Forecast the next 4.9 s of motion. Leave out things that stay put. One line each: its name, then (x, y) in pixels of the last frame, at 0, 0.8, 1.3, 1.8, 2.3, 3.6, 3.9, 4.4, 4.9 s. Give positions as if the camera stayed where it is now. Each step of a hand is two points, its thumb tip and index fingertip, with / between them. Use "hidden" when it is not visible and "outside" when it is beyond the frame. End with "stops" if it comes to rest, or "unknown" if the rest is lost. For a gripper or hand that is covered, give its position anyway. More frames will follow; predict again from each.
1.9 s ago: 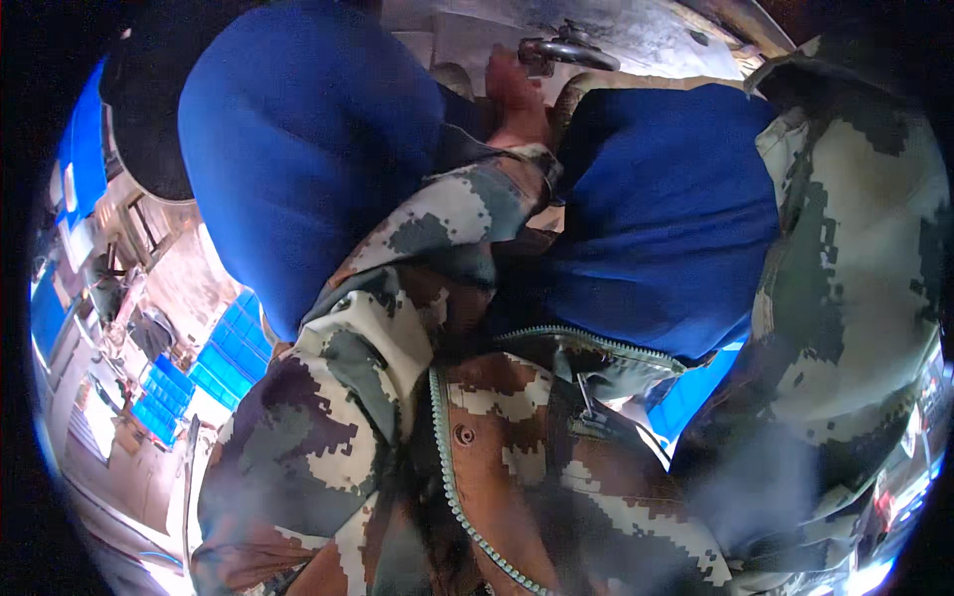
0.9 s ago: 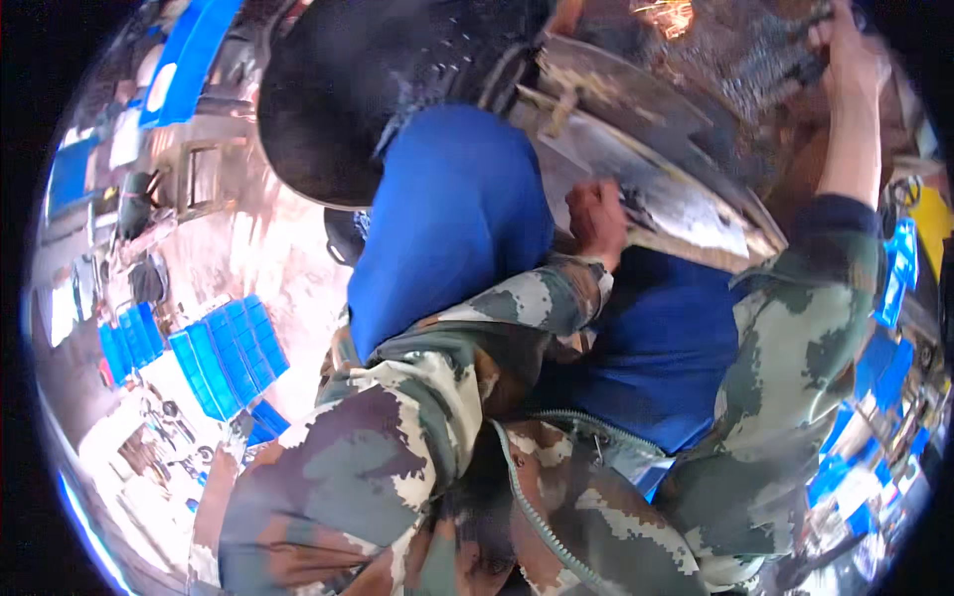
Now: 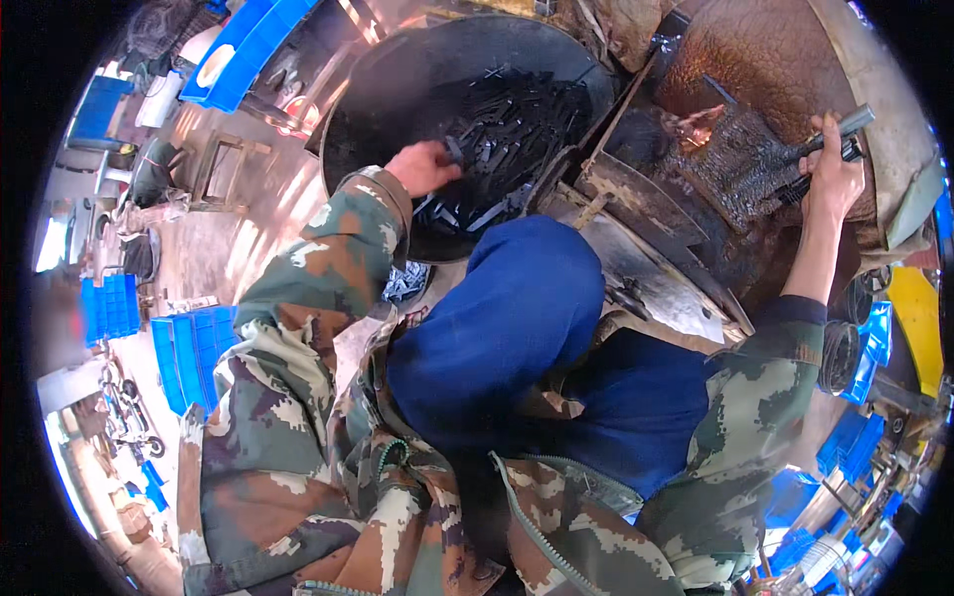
metal clamp fixture with lever handle: (763, 164) (758, 165) (755, 162) (758, 181) (726, 252) stops
bundle of dark metal plier blanks: (814, 176) (808, 179) (811, 177) (814, 210) (695, 313) (795, 263) (793, 273) (792, 288) (782, 308)
dark metal plier blank: (720, 91) (720, 91) (720, 91) hidden hidden (777, 202) (771, 216) (787, 249) hidden
dark metal plier blank: hidden (447, 148) (444, 150) (462, 155) (735, 116) (787, 177) (738, 132) (726, 174) (729, 176)
left hand: (454, 171)/(444, 164) (437, 146)/(436, 142) (447, 167)/(442, 146) (444, 167)/(455, 152) (722, 136)/(715, 138) (780, 200)/(768, 217) (717, 139)/(710, 155) (700, 166)/(696, 164) (704, 166)/(709, 165)
right hand: (824, 118)/(824, 123) (824, 117)/(820, 119) (823, 116)/(826, 119) (818, 154)/(817, 153) (692, 320)/(697, 284) (802, 215)/(798, 211) (800, 230)/(794, 227) (823, 253)/(813, 247) (827, 272)/(818, 265)

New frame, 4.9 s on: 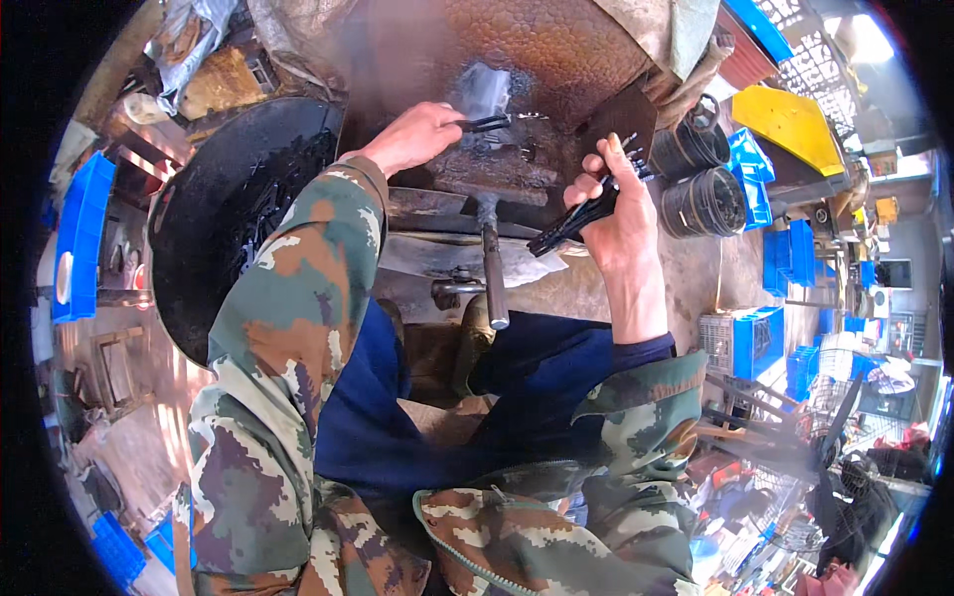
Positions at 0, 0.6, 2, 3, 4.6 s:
metal clamp fixture with lever handle: (486, 200) (486, 200) (520, 97) (533, 53) hidden
bundle of dark metal plier blanks: (590, 206) (583, 217) (570, 85) (569, 94) (674, 267)
dark metal plier blank: (483, 125) (484, 131) hidden (495, 48) hidden
left hand: (458, 131)/(466, 127) (460, 128)/(461, 127) (452, 50)/(464, 54) (508, 68)/(542, 71) (672, 198)/(674, 199)
right hand: (616, 145)/(604, 144) (555, 195)/(553, 190) (540, 32)/(552, 36) (584, 46)/(582, 46) (672, 302)/(657, 306)

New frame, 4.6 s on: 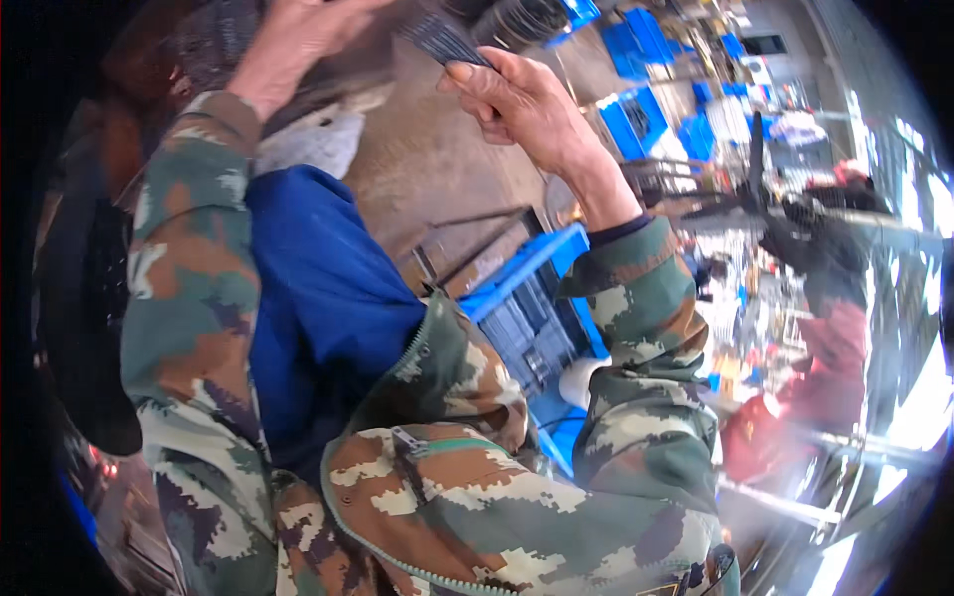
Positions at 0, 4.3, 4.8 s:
bundle of dark metal plier blanks: (447, 45) (509, 350) (501, 352)
right hand: (460, 74)/(456, 92) (523, 336)/(523, 344) (512, 337)/(522, 345)

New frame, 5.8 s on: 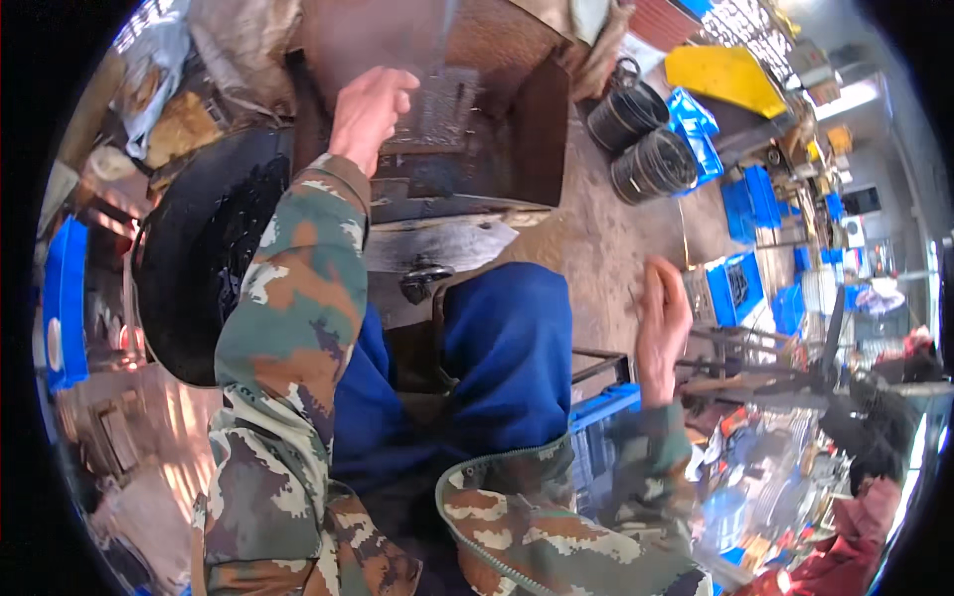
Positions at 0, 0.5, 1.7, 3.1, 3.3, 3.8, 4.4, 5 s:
metal clamp fixture with lever handle: hidden (432, 75) (428, 88) (429, 179) stops
dark metal plier blank: hidden hidden hidden (440, 106) (440, 106) (461, 113) (483, 134) (495, 150)
dark metal plier blank: hidden hidden (387, 53) (408, 126) (417, 98) (411, 88) (410, 129) hidden
left hand: (406, 77)/(416, 84) (412, 67)/(414, 72) (410, 61)/(411, 70) (392, 136)/(391, 131) (401, 114)/(397, 118) (416, 103)/(422, 111) (393, 140)/(404, 135) (379, 113)/(383, 105)
right hand: (649, 276)/(647, 262) (444, 28)/(454, 34) (444, 32)/(454, 34) (468, 157)/(459, 147) (468, 120)/(465, 112) (478, 102)/(467, 97) (501, 122)/(482, 114) (500, 146)/(483, 127)

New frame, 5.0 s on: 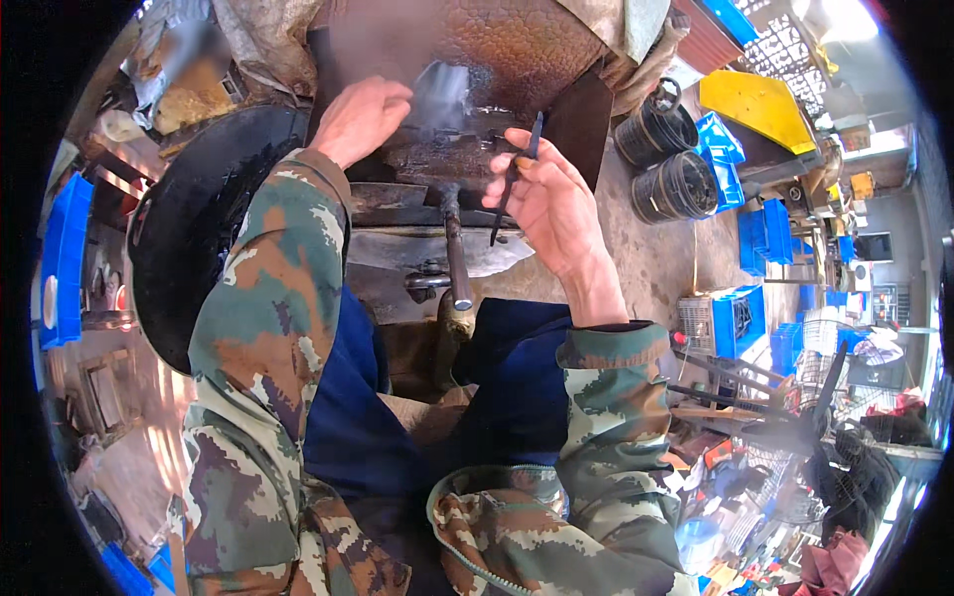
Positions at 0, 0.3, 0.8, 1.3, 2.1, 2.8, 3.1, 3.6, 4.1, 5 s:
metal clamp fixture with lever handle: (447, 191) (447, 191) (440, 177) (494, 73) (464, 89) (459, 96) (458, 95) (479, 93) (460, 83) (498, 92)
dark metal plier blank: (520, 167) (514, 191) (528, 111) (540, 39) hidden hidden hidden hidden hidden hidden
small bunch of metal plier blanks: hidden hidden hidden hidden hidden hidden hidden hidden (284, 98) (500, 27)
left hand: (397, 105)/(402, 96) (393, 92)/(395, 83) (427, 70)/(430, 66) (455, 65)/(457, 61) (275, 116)/(281, 113) (221, 280)/(214, 264) (224, 269)/(217, 261) (207, 259)/(208, 254) (274, 127)/(289, 132) (469, 40)/(494, 76)
right hand: (526, 163)/(510, 137) (496, 212)/(482, 198) (479, 241)/(458, 206) (505, 34)/(508, 37) (508, 8)/(510, 16) (494, 8)/(500, 15) (496, 8)/(504, 15) (501, 16)/(507, 22) (492, 9)/(498, 18) (513, 16)/(506, 15)

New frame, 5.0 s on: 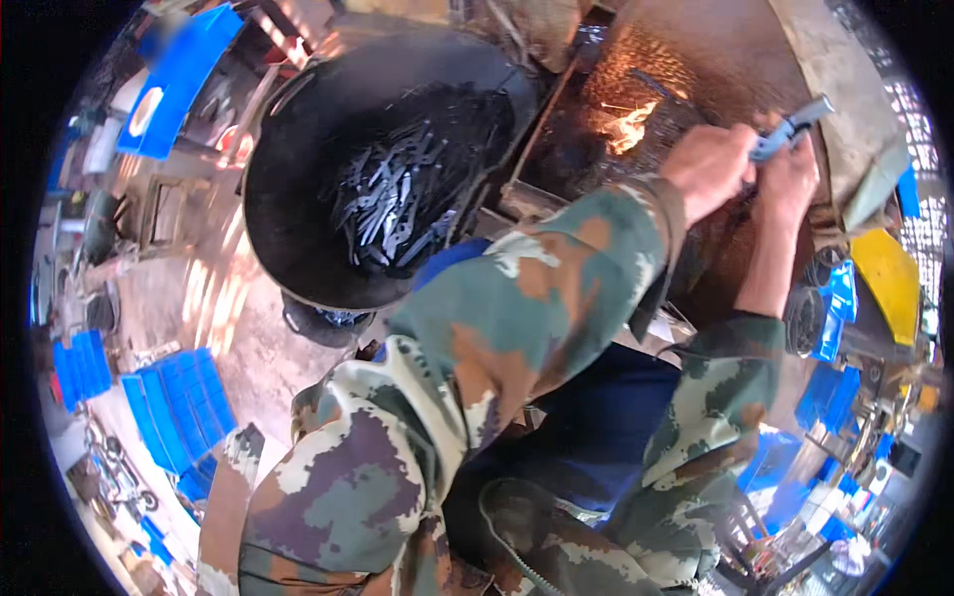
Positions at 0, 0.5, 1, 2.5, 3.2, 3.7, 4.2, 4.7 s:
metal clamp fixture with lever handle: (723, 186) (714, 175) (716, 167) (711, 165) (705, 155) (665, 237) (654, 260) (654, 260)
dark metal plier blank: hidden hidden hidden (775, 134) (740, 217) (703, 285) (673, 308) (738, 259)
small bunch of metal plier blanks: (772, 142) (768, 135) (758, 137) (734, 104) (732, 102) (706, 104) (657, 165) (713, 158)
left hand: (739, 133)/(739, 183) (749, 136)/(743, 170) (745, 154)/(727, 163) (721, 115)/(703, 138) (722, 131)/(700, 123) (698, 128)/(678, 128) (646, 169)/(636, 154) (692, 176)/(681, 181)
right hand: (775, 124)/(767, 116) (775, 124)/(765, 114) (773, 118)/(770, 115) (767, 109)/(759, 115) (760, 103)/(757, 109) (682, 278)/(689, 255) (658, 324)/(651, 296) (743, 231)/(732, 213)

